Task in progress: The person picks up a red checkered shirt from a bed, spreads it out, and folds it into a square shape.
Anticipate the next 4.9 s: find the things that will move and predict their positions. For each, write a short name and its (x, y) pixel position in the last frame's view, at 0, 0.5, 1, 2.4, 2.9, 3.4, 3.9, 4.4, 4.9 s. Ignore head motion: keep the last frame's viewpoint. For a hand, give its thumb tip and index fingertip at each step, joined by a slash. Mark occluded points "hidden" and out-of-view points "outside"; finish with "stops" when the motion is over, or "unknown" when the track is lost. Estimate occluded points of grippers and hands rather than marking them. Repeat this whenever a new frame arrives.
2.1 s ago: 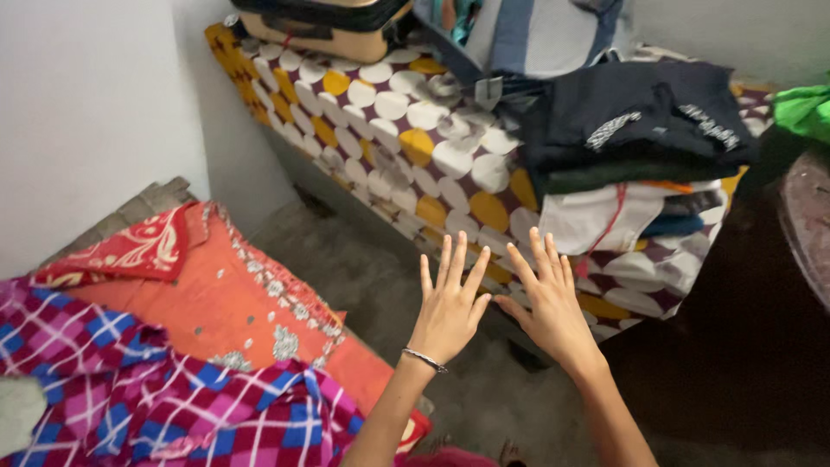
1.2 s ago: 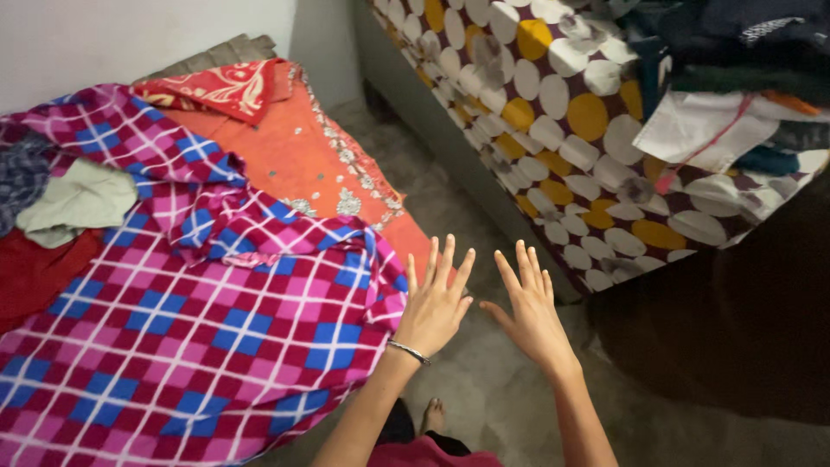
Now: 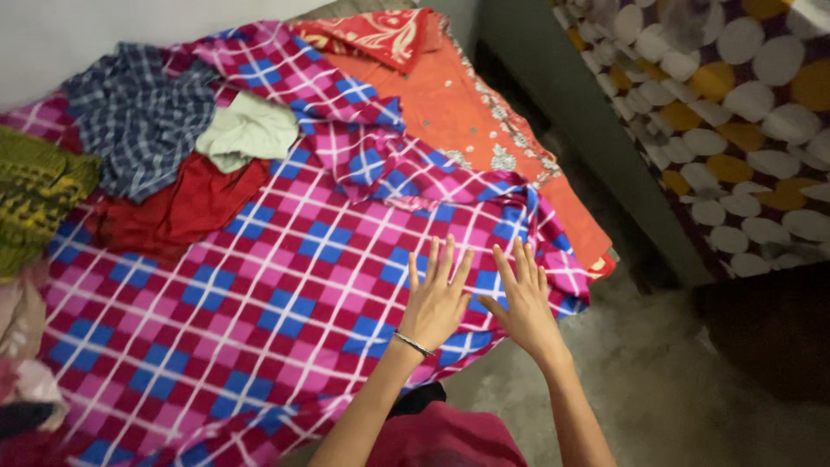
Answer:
red checkered shirt: (182, 210) (182, 210) (182, 210) (232, 217) (221, 219) (278, 249) (340, 255) (392, 260) (353, 261)
left hand: (468, 294)/(469, 248) (413, 339)/(399, 294) (306, 325)/(290, 289) (210, 279)/(205, 254) (228, 277)/(229, 272) (331, 285)/(340, 279) (354, 258)/(369, 253) (333, 266)/(342, 256) (264, 266)/(270, 251)
right hand: (479, 300)/(498, 249) (423, 336)/(436, 283) (334, 321)/(337, 271) (227, 272)/(220, 271) (262, 273)/(256, 266) (361, 288)/(350, 282) (422, 266)/(420, 253) (401, 261)/(399, 224) (367, 262)/(374, 246)

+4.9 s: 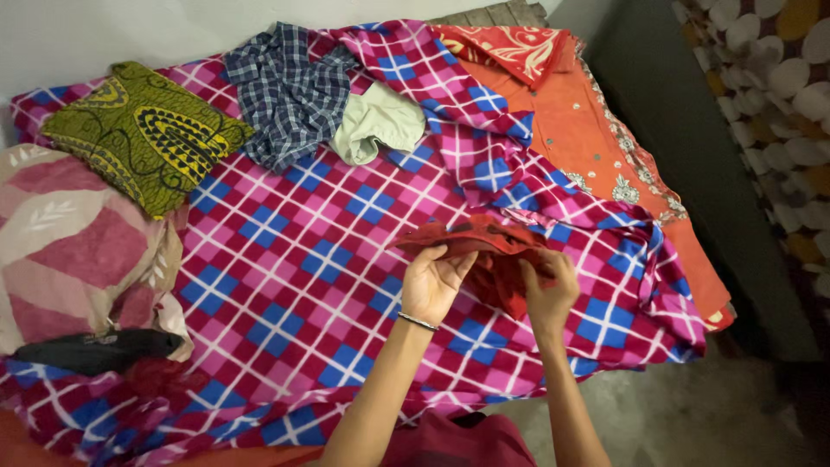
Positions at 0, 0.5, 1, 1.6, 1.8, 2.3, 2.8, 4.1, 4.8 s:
red checkered shirt: (490, 257) (433, 247) (426, 281) (434, 276) (436, 274) (448, 270) (448, 259) (447, 272) (439, 272)
left hand: (441, 245)/(450, 232) (370, 230)/(377, 226) (386, 264)/(381, 260) (452, 280)/(443, 263) (443, 268)/(433, 258) (450, 286)/(442, 260) (477, 285)/(453, 236) (440, 234)/(452, 228) (432, 228)/(430, 221)
right hand: (525, 261)/(539, 248) (488, 249)/(491, 251) (499, 245)/(498, 241) (495, 245)/(493, 240) (484, 258)/(489, 241) (495, 259)/(491, 246) (477, 242)/(494, 217) (467, 266)/(474, 249) (450, 281)/(453, 261)

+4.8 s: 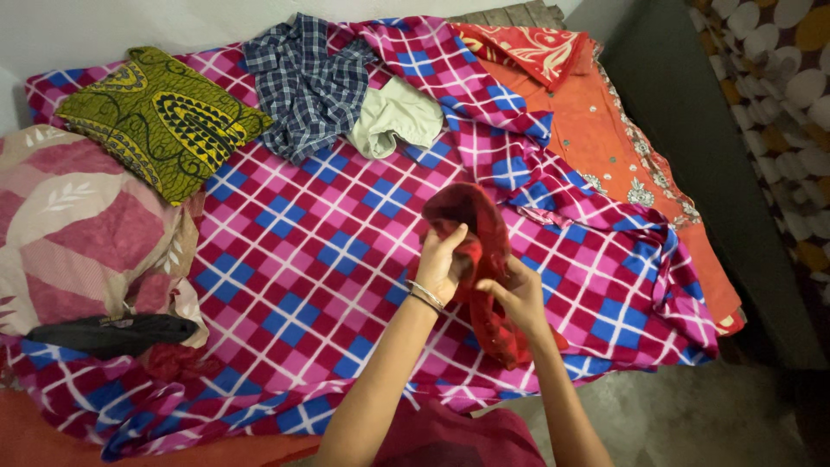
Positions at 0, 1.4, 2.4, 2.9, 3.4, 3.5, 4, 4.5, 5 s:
red checkered shirt: (480, 270) (481, 294) (475, 297) (473, 302) stops
left hand: (463, 226)/(460, 219) (489, 276)/(471, 270) (474, 272)/(459, 246) (465, 269)/(449, 247) (467, 271)/(448, 250) (467, 272)/(448, 253) (469, 263)/(479, 250) (475, 270)/(479, 257) (473, 273)/(477, 262)
right hand: (480, 280)/(483, 260) (505, 248)/(498, 250) (492, 258)/(497, 255) (472, 273)/(476, 273) (476, 278)/(478, 272) (474, 281)/(477, 272) (474, 279)/(477, 267) (483, 273)/(488, 265) (480, 280)/(486, 263)

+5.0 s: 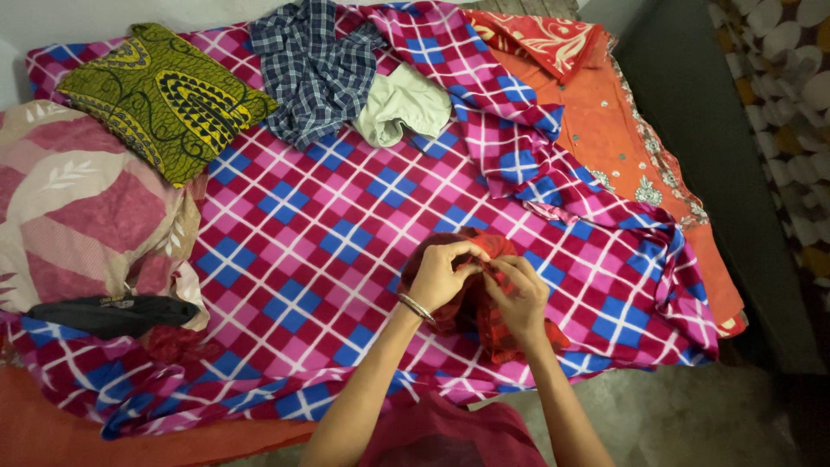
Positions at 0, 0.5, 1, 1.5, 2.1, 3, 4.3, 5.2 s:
red checkered shirt: (480, 298) (481, 298) (483, 297) (486, 296) (487, 296) (486, 295) (489, 292) (490, 274)
left hand: (482, 268)/(485, 256) (489, 262)/(493, 251) (488, 261)/(486, 254) (487, 266)/(482, 259) (485, 258)/(487, 248) (487, 247)/(484, 248) (483, 230)/(485, 219) (504, 256)/(479, 229)
right hand: (488, 275)/(495, 258) (495, 268)/(505, 257) (497, 265)/(504, 259) (497, 265)/(501, 252) (494, 259)/(498, 250) (488, 257)/(496, 249) (488, 242)/(495, 225) (500, 226)/(506, 225)

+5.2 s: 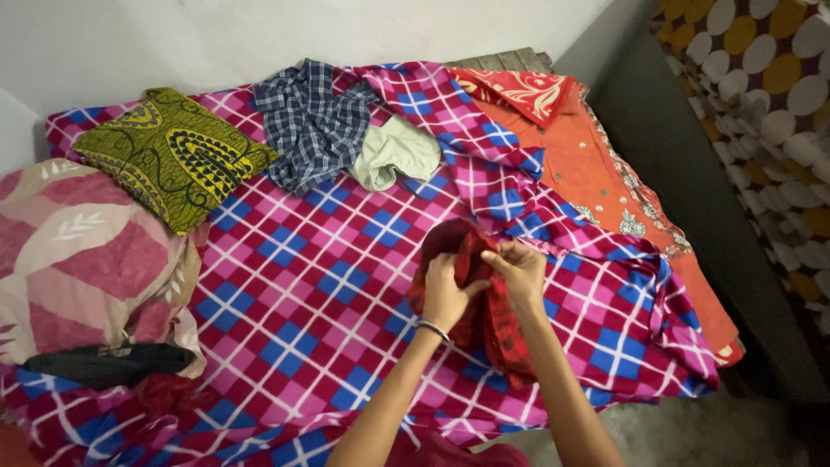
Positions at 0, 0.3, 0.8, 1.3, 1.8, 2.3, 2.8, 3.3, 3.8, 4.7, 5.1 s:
red checkered shirt: (480, 298) (476, 300) (463, 294) (464, 301) (456, 286) (468, 293) (455, 295) (457, 312) stops
left hand: (492, 279)/(466, 255) (463, 257)/(470, 247) (425, 227)/(433, 221) (461, 263)/(452, 271) (466, 258)/(445, 220) (463, 289)/(446, 280) (484, 332)/(477, 303) (461, 261)/(459, 263) (449, 266)/(446, 272) (462, 281)/(454, 273) (460, 279)/(450, 274)
right hand: (486, 254)/(492, 253) (491, 252)/(494, 248) (467, 285)/(469, 277) (475, 268)/(476, 260) (464, 276)/(466, 266) (484, 265)/(488, 256) (490, 262)/(490, 251) (473, 285)/(468, 272) (475, 279)/(479, 279) (469, 283)/(471, 281) (470, 285)/(472, 279)

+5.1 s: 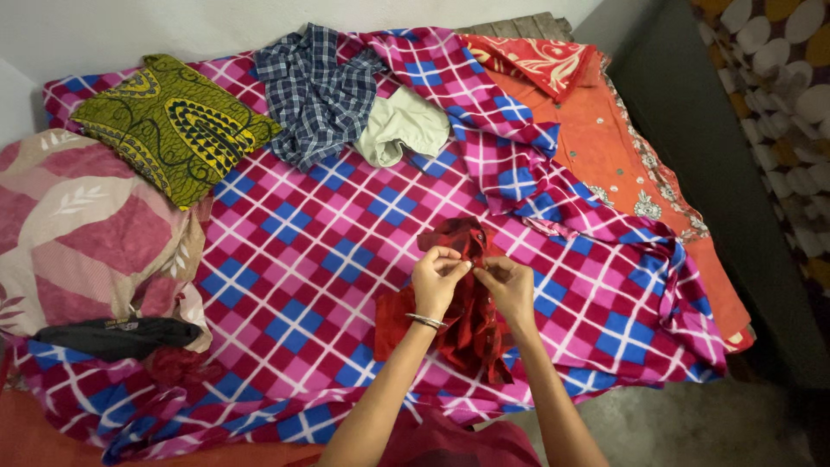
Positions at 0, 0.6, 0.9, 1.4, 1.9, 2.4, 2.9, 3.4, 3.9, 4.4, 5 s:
left hand: (468, 264)/(458, 258) (466, 260)/(464, 257) (474, 265)/(463, 263) (468, 263)/(453, 254) (471, 259)/(455, 250) (473, 262)/(454, 248) (474, 262)/(452, 247) (471, 256)/(456, 248) (472, 270)/(466, 273) (476, 266)/(467, 269) (483, 293)/(471, 287)
right hand: (477, 270)/(480, 263) (475, 274)/(477, 265) (472, 288)/(467, 279) (479, 274)/(483, 269) (478, 273)/(478, 271) (481, 272)/(481, 268) (487, 267)/(481, 267) (484, 267)/(481, 263) (481, 279)/(483, 269) (471, 283)/(475, 283) (486, 278)/(486, 266)

